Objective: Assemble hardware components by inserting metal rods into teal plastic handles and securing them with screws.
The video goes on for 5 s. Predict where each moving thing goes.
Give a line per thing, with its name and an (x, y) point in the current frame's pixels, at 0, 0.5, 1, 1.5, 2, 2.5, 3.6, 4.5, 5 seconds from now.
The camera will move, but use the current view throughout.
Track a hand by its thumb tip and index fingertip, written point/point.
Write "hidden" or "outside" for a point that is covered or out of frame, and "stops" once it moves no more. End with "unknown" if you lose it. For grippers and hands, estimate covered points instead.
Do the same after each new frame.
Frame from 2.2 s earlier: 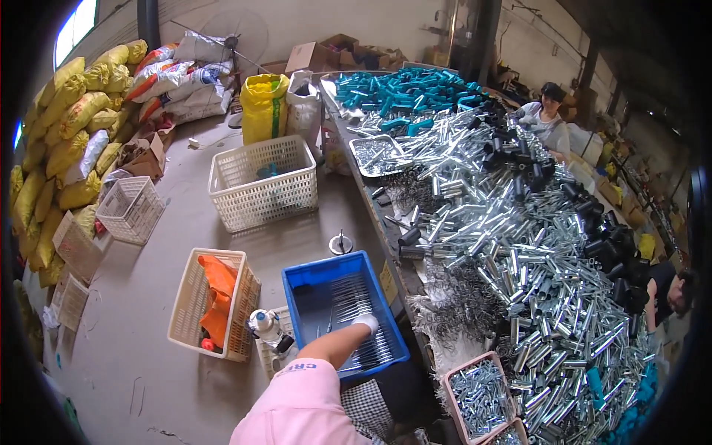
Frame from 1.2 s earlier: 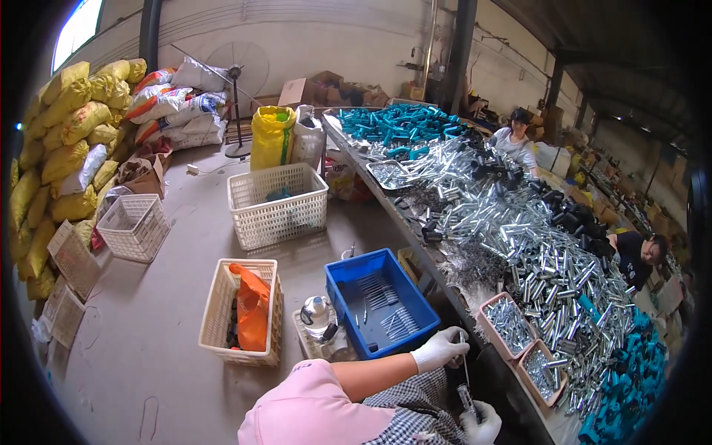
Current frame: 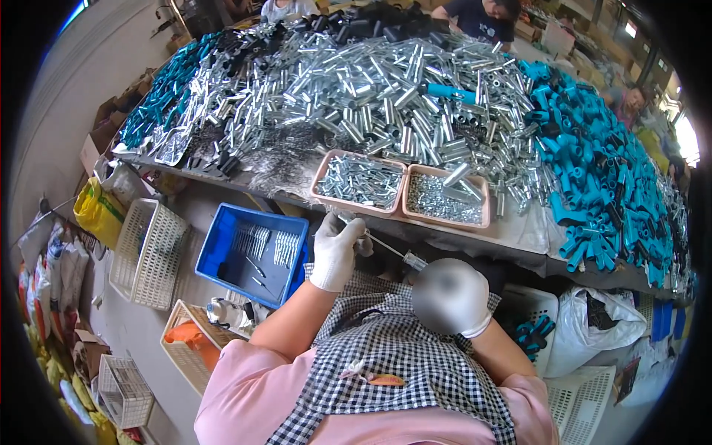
thin metal rod: (383, 244) (405, 231) (401, 229) (402, 230) (403, 230) (404, 227) (415, 240) hidden hidden
slotted metal tube: (416, 263) (438, 252) (427, 246) (435, 249) (439, 249) (439, 247) (433, 249) (519, 266) (538, 285)
left hand: (361, 222)/(357, 219) (390, 211)/(397, 220) (387, 211)/(392, 219) (387, 213)/(393, 220) (390, 212)/(396, 220) (389, 210)/(393, 218) (408, 227)/(417, 236) (531, 230)/(532, 226) (564, 245)/(570, 237)
right hand: (432, 284)/(439, 268) (444, 266)/(451, 254) (446, 264)/(452, 252) (449, 261)/(453, 249) (451, 263)/(458, 249) (451, 262)/(456, 249) (449, 261)/(450, 251) (514, 280)/(522, 266) (530, 299)/(537, 287)

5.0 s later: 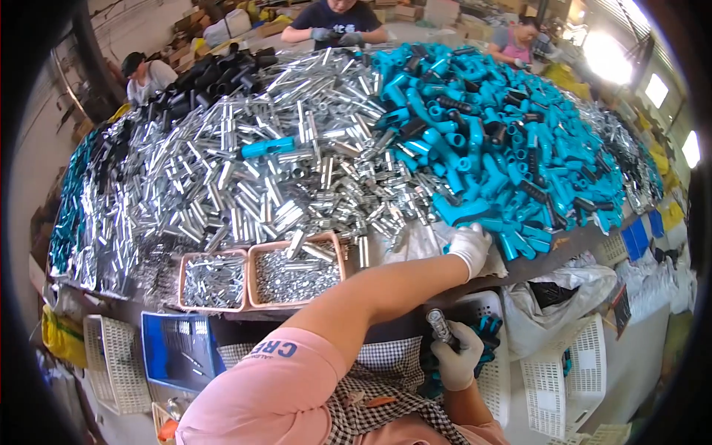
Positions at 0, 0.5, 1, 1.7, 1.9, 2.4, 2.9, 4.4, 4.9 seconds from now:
slotted metal tube: (439, 326) (388, 319) (312, 324) (296, 366) (295, 366) hidden hidden hidden hidden
teal plastic sleeve: hidden (278, 230) (226, 270) (259, 366) (262, 364) (273, 342) (283, 338) (319, 331) (312, 328)
teal plastic sleeve: hidden (288, 217) (258, 249) stops
left hand: (475, 251)/(480, 238) (280, 253)/(265, 220) (221, 264)/(217, 239) (244, 370)/(252, 360) (237, 352)/(252, 353) (256, 321)/(255, 322) (234, 294)/(235, 287) (286, 302)/(277, 291) (291, 284)/(282, 285)
right hand: (433, 345)/(439, 329) (391, 336)/(393, 320) (318, 342)/(323, 322) (286, 382)/(286, 361) (276, 386)/(282, 356) (275, 359)/(278, 344) (289, 355)/(296, 345) (338, 358)/(337, 337) (332, 351)/(331, 324)

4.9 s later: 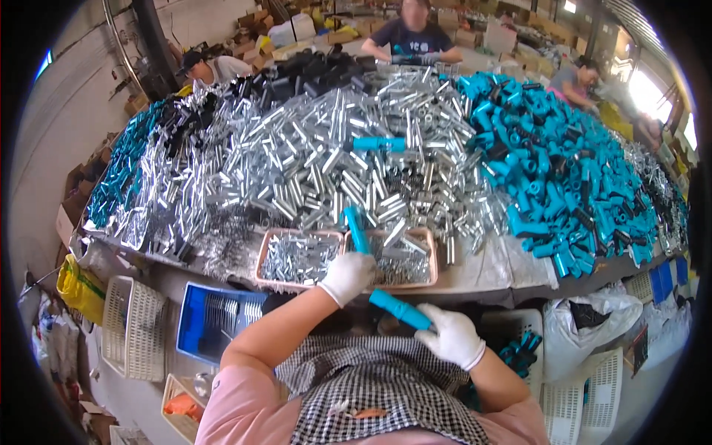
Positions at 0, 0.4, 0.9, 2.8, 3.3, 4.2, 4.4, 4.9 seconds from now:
teal plastic sleeve: (400, 310) (401, 316) (398, 339) (396, 329) (423, 312) (489, 279) (445, 309) (353, 343)
black ribbed grip: hidden hidden hidden hidden hidden (486, 159) (436, 279) (351, 309)
left hand: (377, 272)/(367, 272) (383, 318)/(384, 307) (369, 340)/(383, 323) (380, 331)/(384, 311) (408, 317)/(407, 303) (496, 173)/(489, 161) (434, 265)/(435, 256) (358, 288)/(366, 293)
right hand: (415, 334)/(419, 309) (406, 331)/(408, 309) (405, 356)/(400, 320) (399, 342)/(389, 319) (428, 330)/(433, 300) (500, 300)/(482, 289) (467, 311)/(431, 297) (379, 340)/(373, 323)

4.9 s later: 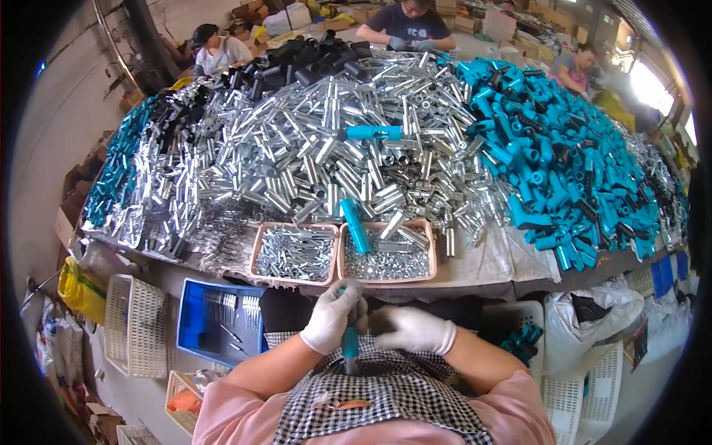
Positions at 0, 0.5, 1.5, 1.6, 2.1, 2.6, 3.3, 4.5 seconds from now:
black ribbed grip: (348, 306) (359, 310) (419, 319) (423, 312) (399, 313) (380, 323) (366, 336) (370, 349)
teal L-shaped plastic handle: (527, 218) (527, 218) (527, 218) (527, 218) (517, 209) (428, 319) (392, 337) (415, 336)
left hand: (355, 284)/(363, 289) (373, 336)/(369, 326) (409, 338)/(406, 316) (412, 334)/(408, 311) (397, 333)/(386, 317) (357, 335)/(357, 322) (352, 345)/(354, 332) (353, 345)/(350, 335)
right hand: (377, 337)/(371, 319) (441, 246)/(449, 237) (437, 318)/(426, 298) (443, 318)/(438, 281) (519, 226)/(519, 190) (437, 333)/(417, 313) (395, 343)/(381, 323) (427, 287)/(409, 276)

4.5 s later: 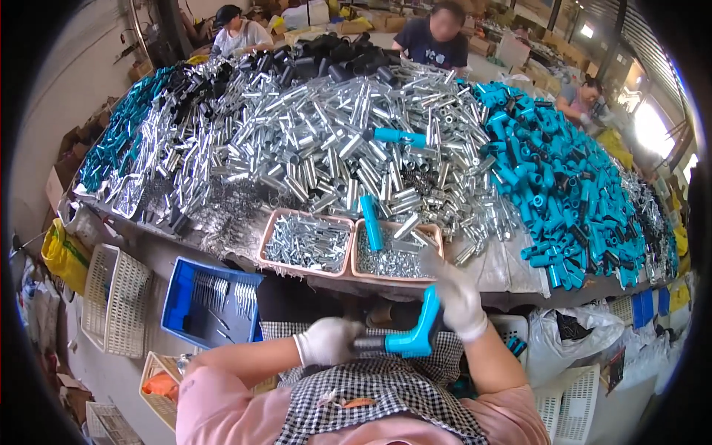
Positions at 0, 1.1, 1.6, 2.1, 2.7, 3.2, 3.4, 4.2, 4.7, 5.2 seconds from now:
teal plastic sleeve: (358, 344) (339, 275) (337, 299) hidden hidden hidden hidden hidden hidden hidden
black ribbed grip: (372, 344) (362, 294) (325, 317) hidden hidden hidden hidden hidden hidden hidden
teal L-shaped plastic handle: (418, 332) (408, 313) (355, 318) hidden hidden hidden hidden hidden (301, 341) hidden
short metal nozzle tube: hidden hidden hidden hidden hidden (397, 332) (389, 333) (381, 333) (392, 331) (383, 340)
left hand: (355, 339)/(352, 329) (327, 265)/(324, 240) (341, 290)/(351, 292) (382, 330)/(383, 335) (374, 324)/(384, 329) (401, 339)/(402, 328) (396, 341)/(395, 329) (376, 345)/(381, 332) (390, 350)/(387, 335) (391, 358)/(391, 345)
right hand: (438, 284)/(420, 273) (387, 338)/(393, 297) (467, 244)/(480, 240) (478, 250)/(481, 244) (484, 238)/(491, 231) (419, 329)/(407, 325) (405, 335)/(388, 332) (377, 346)/(377, 313) (390, 338)/(398, 322) (399, 346)/(389, 340)

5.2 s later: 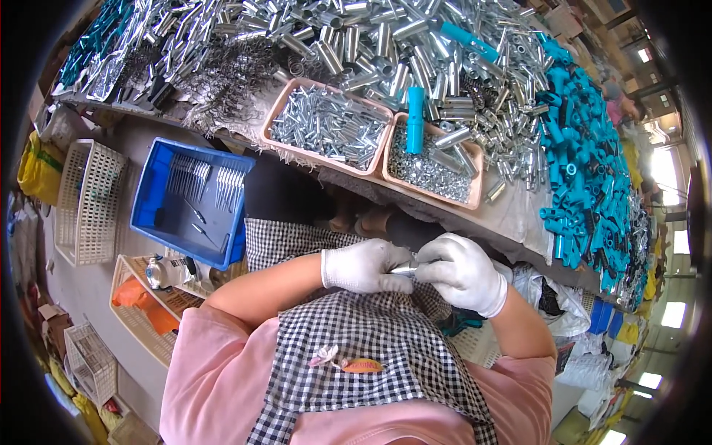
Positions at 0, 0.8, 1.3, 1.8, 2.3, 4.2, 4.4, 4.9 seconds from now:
short metal nozzle tube: (405, 269) (420, 264) (419, 265) (422, 266) (418, 271) hidden hidden hidden
left hand: (410, 292)/(408, 274) (410, 288)/(404, 268) (410, 291)/(407, 270) (409, 291)/(410, 271) (410, 295)/(407, 276) (389, 219)/(402, 227) (372, 224)/(373, 228) (365, 239)/(364, 237)
right hand: (426, 282)/(419, 273) (416, 279)/(433, 253) (418, 280)/(427, 259) (422, 282)/(428, 256) (420, 288)/(432, 268) (385, 229)/(390, 227) (364, 223)/(368, 220) (341, 215)/(340, 215)

